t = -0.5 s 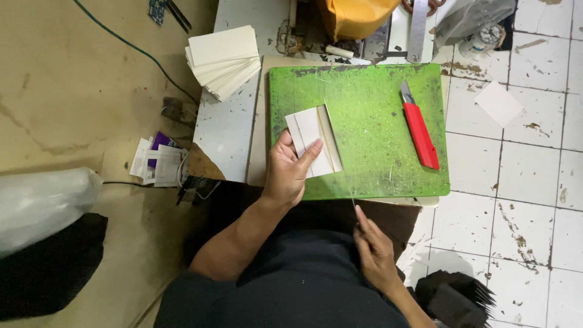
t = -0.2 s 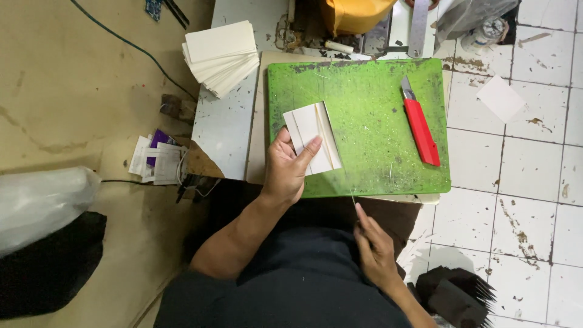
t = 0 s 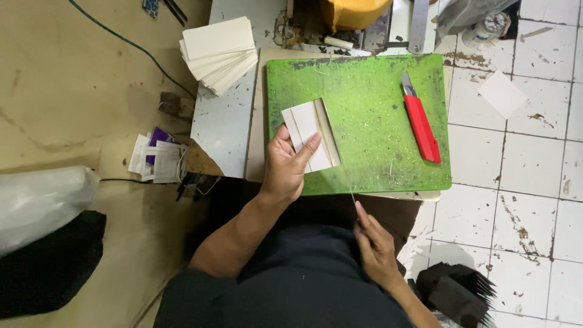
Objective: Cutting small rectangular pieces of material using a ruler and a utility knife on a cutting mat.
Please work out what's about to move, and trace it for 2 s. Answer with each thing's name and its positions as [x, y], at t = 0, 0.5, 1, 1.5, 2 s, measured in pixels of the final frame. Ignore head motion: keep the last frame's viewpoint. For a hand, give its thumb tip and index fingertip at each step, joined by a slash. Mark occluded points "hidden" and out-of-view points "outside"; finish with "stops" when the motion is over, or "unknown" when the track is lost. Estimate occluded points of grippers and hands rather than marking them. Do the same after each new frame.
stack of white cards with rubber band: [310, 136] [307, 136] [308, 135] [308, 135] [324, 153]
long steel ruler: [341, 154] [341, 154] [351, 153] [363, 155] [384, 158]
left hand: [318, 136]/[309, 122] [317, 136]/[307, 126] [316, 136]/[305, 122] [315, 136]/[305, 122] [334, 153]/[329, 137]
right hand: [357, 229]/[359, 203] [359, 227]/[361, 201] [360, 227]/[364, 202] [368, 222]/[373, 198] [405, 196]/[424, 171]

